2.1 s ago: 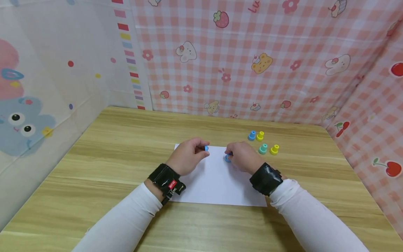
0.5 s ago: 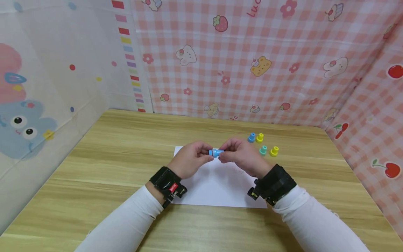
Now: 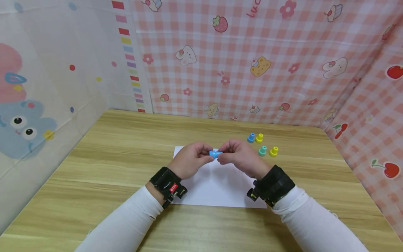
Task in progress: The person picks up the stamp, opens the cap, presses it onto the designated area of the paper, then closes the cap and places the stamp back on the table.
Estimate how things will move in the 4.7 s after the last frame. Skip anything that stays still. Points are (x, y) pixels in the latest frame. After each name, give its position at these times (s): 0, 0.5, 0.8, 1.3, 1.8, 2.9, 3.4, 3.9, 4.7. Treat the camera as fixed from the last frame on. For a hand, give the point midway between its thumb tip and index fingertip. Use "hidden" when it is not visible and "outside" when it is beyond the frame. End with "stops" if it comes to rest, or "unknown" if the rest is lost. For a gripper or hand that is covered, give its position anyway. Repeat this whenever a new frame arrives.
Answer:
blue stamp: (216, 154) (215, 156) (216, 157) (220, 155) (254, 150) (276, 160) stops
blue stamp cap: (211, 153) (211, 156) (211, 157) (216, 157) (250, 152) hidden hidden hidden hidden
right hand: (216, 154) (216, 156) (217, 157) (221, 154) (252, 148) (272, 154) (271, 156) (268, 148) (257, 134)

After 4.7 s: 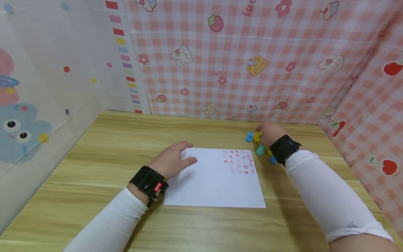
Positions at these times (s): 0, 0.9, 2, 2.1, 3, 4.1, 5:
yellow stamp: (257, 137) (258, 136) (239, 137) (235, 139) (214, 154) (210, 158) (212, 158)
yellow stamp cap: hidden hidden (235, 138) (230, 140) (209, 155) (206, 158) (205, 158)
right hand: (255, 134) (256, 133) (239, 138) (236, 140) (215, 154) (209, 158) (210, 156)

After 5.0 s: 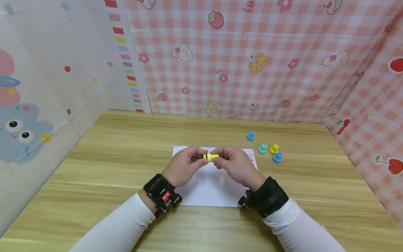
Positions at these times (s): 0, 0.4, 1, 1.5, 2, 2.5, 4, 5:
yellow stamp: (213, 157) (224, 149) (230, 151) (230, 159) (228, 163) stops
right hand: (211, 156) (221, 148) (229, 148) (228, 157) (226, 160) (226, 161) stops

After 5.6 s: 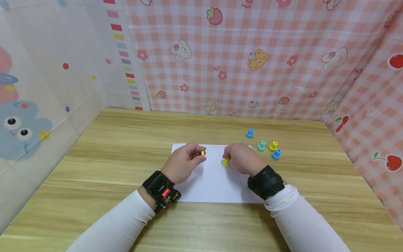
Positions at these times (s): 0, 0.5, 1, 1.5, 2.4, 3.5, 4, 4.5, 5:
yellow stamp: (225, 162) (225, 162) (225, 162) (225, 162) (225, 162) (226, 162) (222, 148) (214, 156) (211, 157)
right hand: (224, 160) (224, 160) (224, 160) (224, 160) (224, 160) (224, 159) (222, 147) (214, 154) (212, 156)

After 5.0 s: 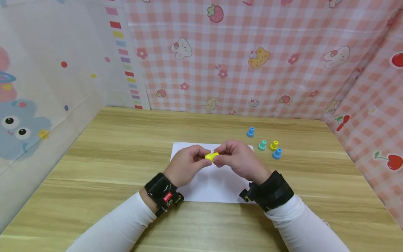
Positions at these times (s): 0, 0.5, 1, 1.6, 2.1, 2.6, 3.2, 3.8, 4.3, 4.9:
yellow stamp: (212, 157) (252, 149) (266, 152) stops
yellow stamp cap: (207, 157) (248, 150) hidden hidden hidden hidden hidden hidden hidden hidden
blue stamp: (251, 132) (251, 132) (251, 132) (251, 132) (251, 132) (249, 133) (248, 132) (218, 144) (210, 157) (201, 161)
blue stamp cap: hidden hidden hidden hidden hidden hidden hidden (215, 146) (206, 159) (198, 162)
left hand: (211, 158) (204, 151) (195, 151) (193, 154) (195, 154) (194, 155) (194, 155) (198, 155) (202, 159) (204, 161)
right hand: (213, 156) (248, 146) (260, 146) (261, 146) (250, 127) (246, 128) (244, 128) (218, 144) (210, 156) (203, 159)

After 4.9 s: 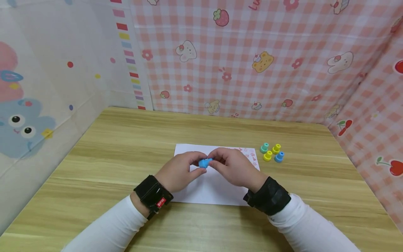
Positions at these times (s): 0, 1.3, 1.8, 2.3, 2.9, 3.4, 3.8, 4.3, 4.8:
blue stamp: (205, 163) (205, 164) (206, 165) (206, 164) (206, 163) (211, 159) (222, 150) (230, 154) (231, 164)
blue stamp cap: (201, 164) (200, 165) (201, 166) (201, 165) (201, 164) (200, 161) (198, 157) stops
left hand: (207, 163) (204, 165) (205, 166) (205, 165) (205, 163) (203, 161) (201, 157) stops
right hand: (206, 161) (205, 165) (207, 166) (207, 165) (207, 163) (211, 159) (221, 150) (227, 154) (227, 164)

